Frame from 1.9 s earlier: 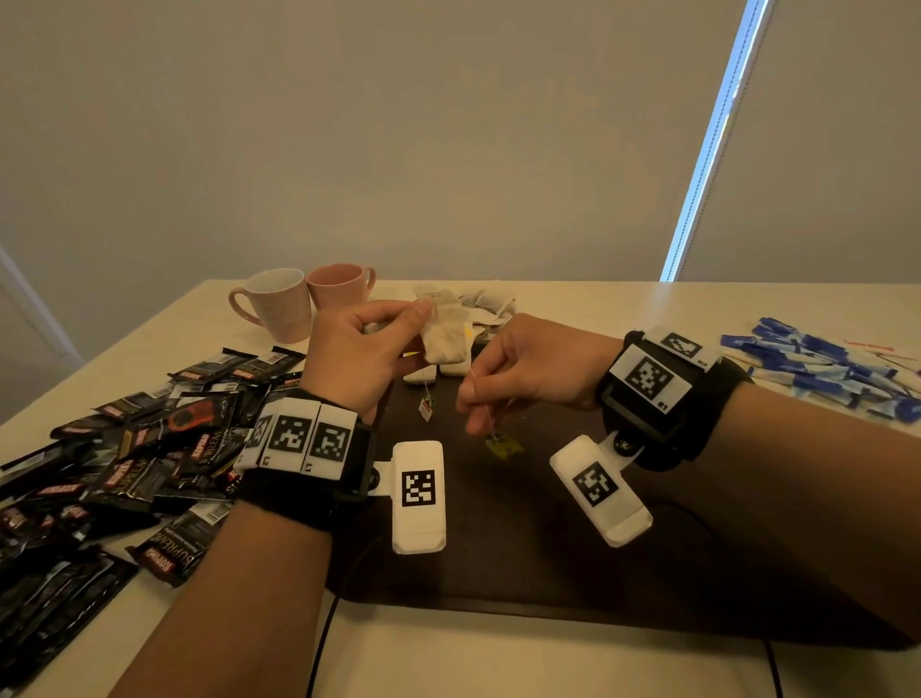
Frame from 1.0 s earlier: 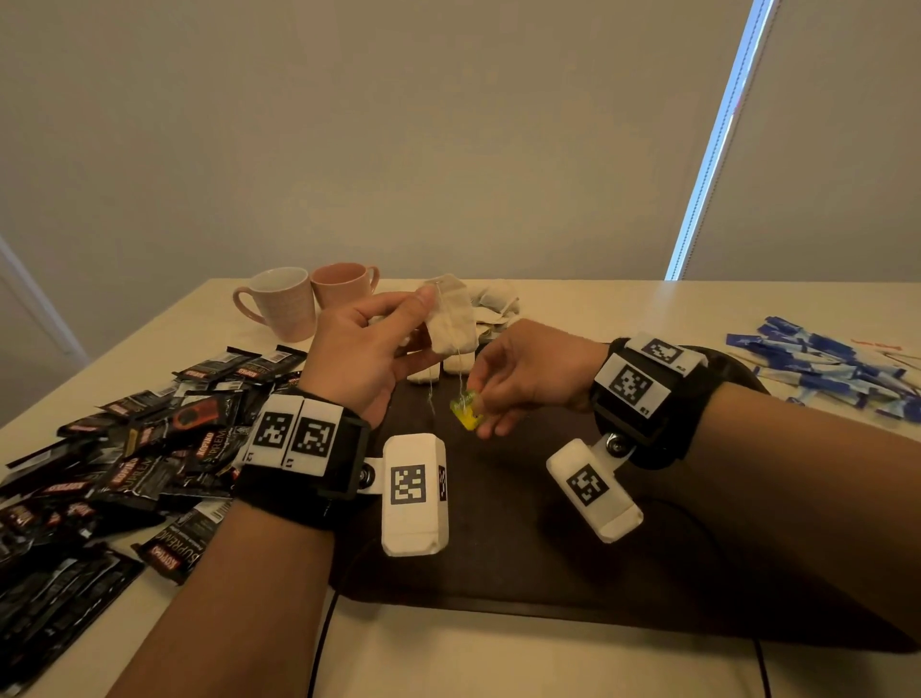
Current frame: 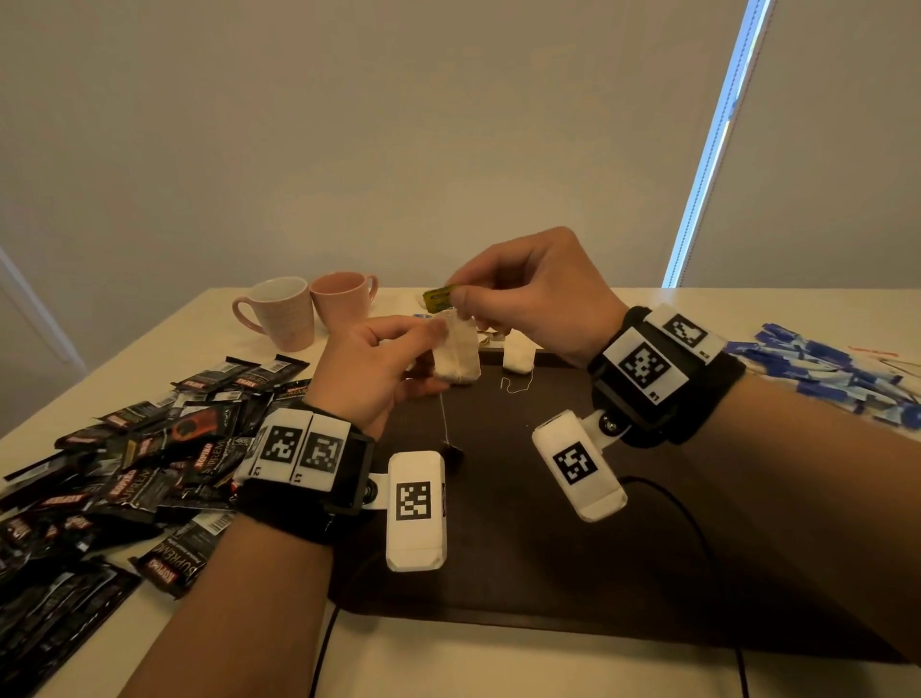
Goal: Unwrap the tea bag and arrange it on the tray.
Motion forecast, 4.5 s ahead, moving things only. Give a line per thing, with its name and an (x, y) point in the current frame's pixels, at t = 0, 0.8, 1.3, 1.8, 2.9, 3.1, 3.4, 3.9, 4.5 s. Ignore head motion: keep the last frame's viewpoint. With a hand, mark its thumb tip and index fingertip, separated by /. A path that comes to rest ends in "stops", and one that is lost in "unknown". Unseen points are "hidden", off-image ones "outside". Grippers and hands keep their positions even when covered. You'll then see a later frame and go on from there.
tea bag with yellow-green tag: (458, 348) (462, 361) (454, 359) (417, 373) hidden hidden (417, 374) hidden hidden
tea bag with white, green and red tag: hidden hidden hidden hidden hidden hidden (365, 340) (415, 373) (448, 354)
left hand: (441, 320)/(454, 327) (440, 325)/(452, 330) (401, 293)/(420, 327) (393, 293)/(413, 325) (392, 295)/(415, 324) (394, 296)/(417, 322) (373, 306)/(401, 299) (428, 320)/(441, 311) (420, 303)/(441, 298)
right hand: (455, 291)/(447, 287) (455, 331)/(458, 328) (457, 344)/(461, 339) (414, 364)/(423, 357) (405, 387)/(414, 378) (404, 383)/(417, 372) (426, 362)/(430, 358) (456, 328)/(459, 334) (453, 352)/(463, 354)

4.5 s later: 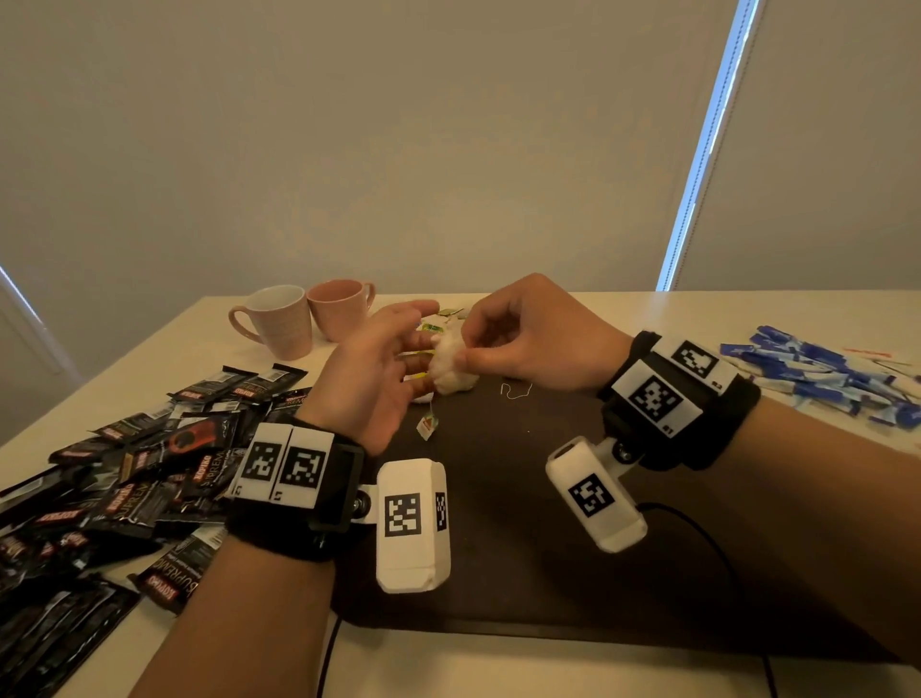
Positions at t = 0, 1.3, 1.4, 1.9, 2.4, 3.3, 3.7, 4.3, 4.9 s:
tea bag with white, green and red tag: (450, 361) (492, 343) (488, 351) (479, 359) (467, 350) (449, 337) (462, 345) (475, 367) (468, 363)
left hand: (422, 310)/(442, 305) (453, 339)/(456, 321) (456, 339)/(463, 321) (452, 332)/(460, 334) (437, 316)/(448, 320) (417, 303)/(428, 305) (429, 308)/(439, 312) (451, 334)/(461, 335) (442, 325)/(452, 329)
right hand: (456, 359)/(466, 361) (498, 347)/(498, 341) (492, 353)/(488, 343) (487, 363)/(484, 357) (451, 448)/(433, 442) (482, 455)/(457, 452) (471, 389)/(471, 386) (482, 302)/(477, 296) (481, 316)/(472, 319)

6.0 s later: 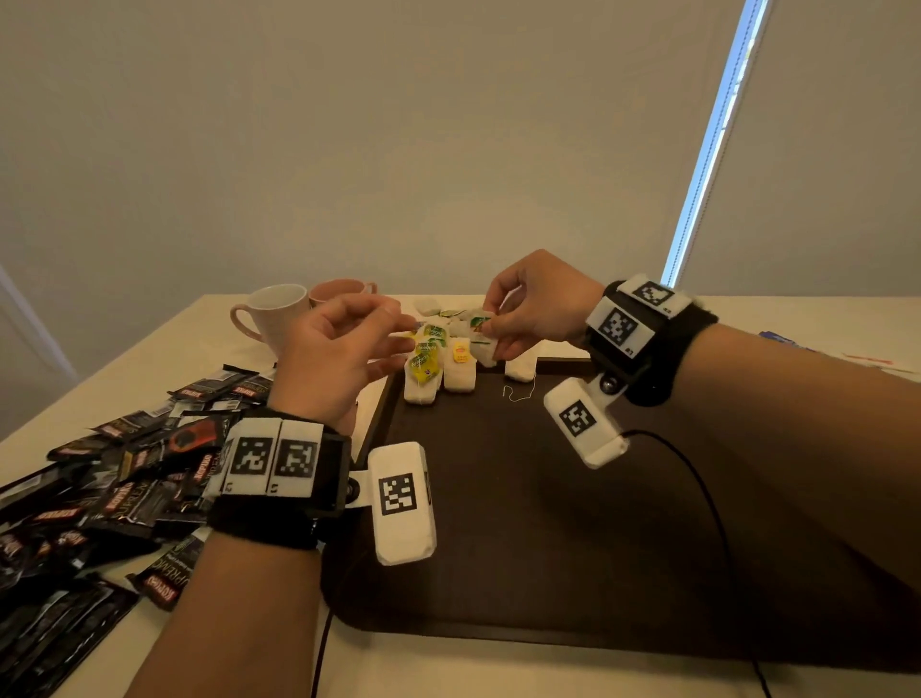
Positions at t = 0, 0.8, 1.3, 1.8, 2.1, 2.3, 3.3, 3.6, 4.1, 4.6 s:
tea bag with white, green and red tag: (484, 340) (414, 390) stops
bunch of tea bags: hidden hidden hidden hidden hidden hidden (491, 316) (491, 316) (498, 324) (510, 298)
left hand: (396, 303)/(400, 302) (400, 307)/(405, 308) (396, 308)/(404, 309) (404, 311)/(411, 313) (412, 312)/(420, 317) (413, 313)/(420, 315) (419, 316)/(429, 318) (424, 322)/(434, 324) stops
right hand: (480, 331)/(487, 325) (414, 372)/(430, 363) (403, 405)/(404, 389) (428, 377)/(432, 371) (516, 363)/(517, 360) (551, 353)/(545, 338) (523, 320)/(505, 293) (492, 350)/(462, 308) (509, 333)/(493, 320) (523, 296)/(514, 285)

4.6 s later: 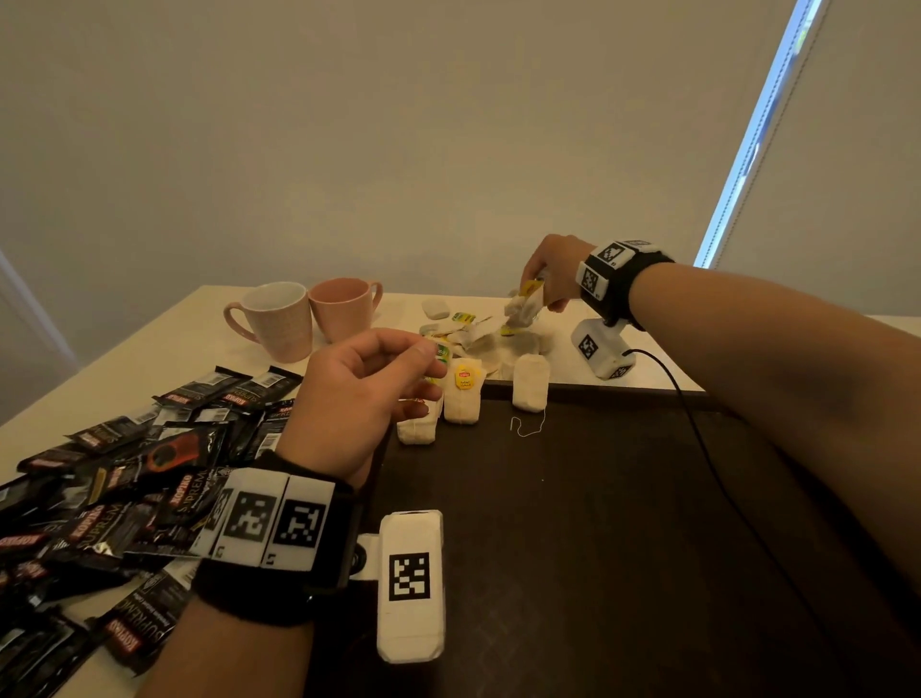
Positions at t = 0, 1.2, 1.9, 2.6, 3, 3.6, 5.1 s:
bunch of tea bags: (524, 308) (519, 203) (474, 159) (458, 273) (440, 353) (446, 396) (432, 401)
left hand: (427, 346)/(439, 347) (444, 354)/(450, 348) (484, 364)/(425, 311) (405, 309)/(455, 319) (371, 300)/(448, 319) (464, 352)/(467, 355) (443, 351)/(452, 344)
right hand: (538, 304)/(528, 292) (514, 207)/(509, 190) (466, 168)/(456, 146) (449, 283)/(432, 253) (433, 344)/(416, 320) (443, 391)/(413, 358) (524, 370)/(515, 365)

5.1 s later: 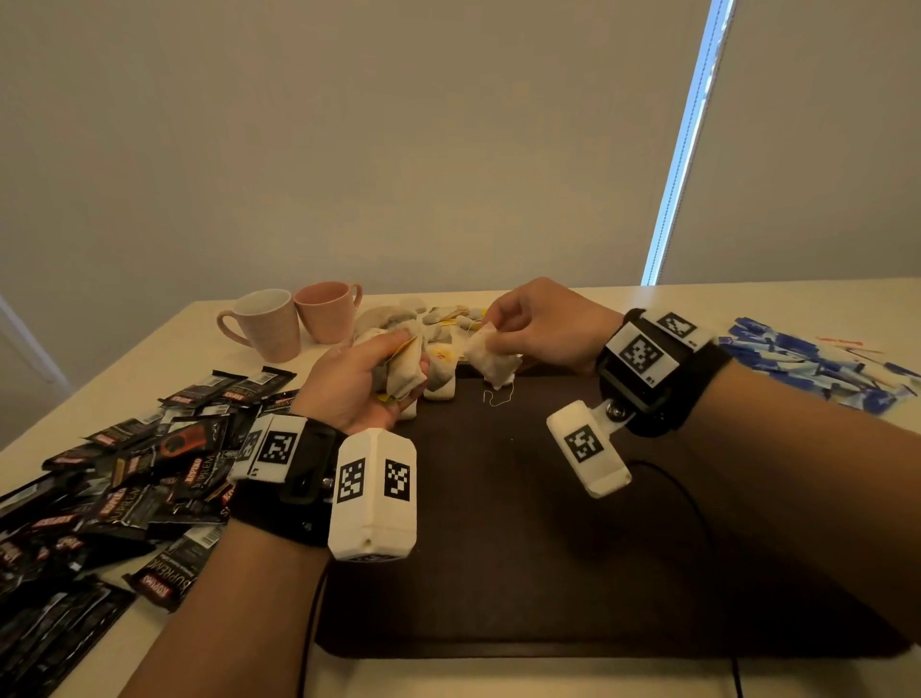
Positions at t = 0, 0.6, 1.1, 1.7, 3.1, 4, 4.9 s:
bunch of tea bags: (401, 366) (379, 353) (373, 349) (371, 348) (424, 360) (379, 351) (372, 350)
tea bag with yellow tag: (494, 357) (455, 364) (442, 388) (440, 389) hidden (442, 382) hidden
tea bag with yellow tag: hidden hidden hidden hidden (442, 378) (510, 337) (441, 382)
left hand: (412, 329)/(420, 324) (389, 321)/(395, 313) (383, 319)/(389, 312) (379, 320)/(385, 309) (435, 344)/(435, 320) (398, 329)/(399, 315) (389, 329)/(390, 315)
right hand: (486, 343)/(477, 339) (461, 361)/(450, 359) (441, 372)/(429, 372) (435, 370)/(435, 354) (446, 366)/(460, 369) (514, 335)/(514, 324) (439, 382)/(445, 367)

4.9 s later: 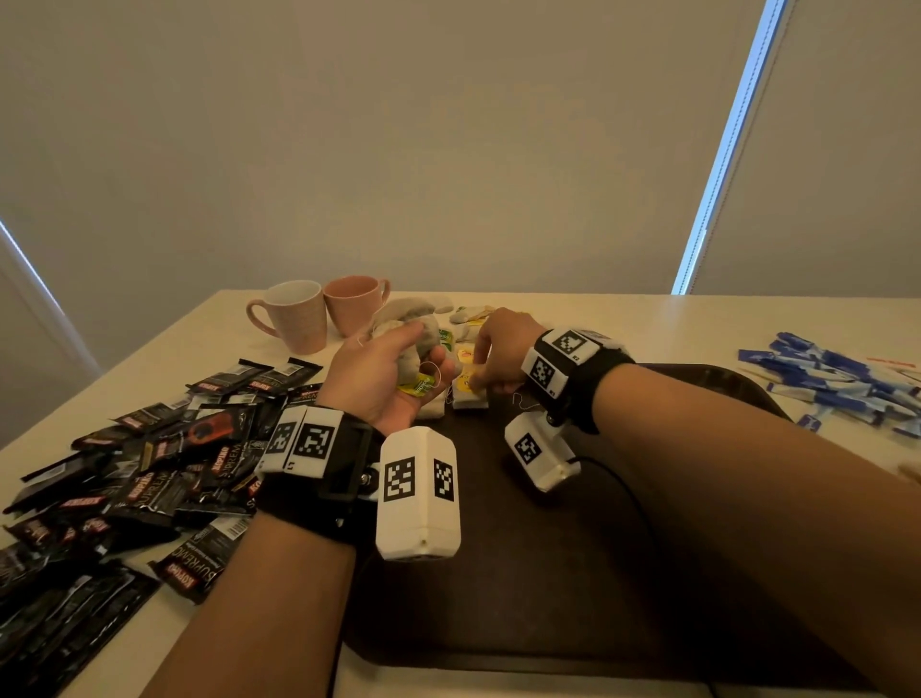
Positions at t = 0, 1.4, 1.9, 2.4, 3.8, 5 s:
bunch of tea bags: (407, 345) (471, 368) (480, 375) (499, 380) (436, 360) (433, 361)
rounded beige tea bag: hidden (525, 315) (542, 293) (592, 271) (545, 298) (491, 326)
grayish tea bag on a string: hidden (509, 409) (509, 428) (519, 439) (500, 454) (490, 468)
left hand: (427, 325)/(427, 311) (497, 346)/(496, 317) (518, 371)/(515, 334) (529, 382)/(535, 367) (459, 311)/(464, 325) (470, 319)/(470, 320)
right hand: (469, 383)/(475, 367) (536, 323)/(516, 310) (528, 284)/(528, 287) (577, 244)/(578, 245) (555, 303)/(554, 300) (505, 319)/(513, 333)

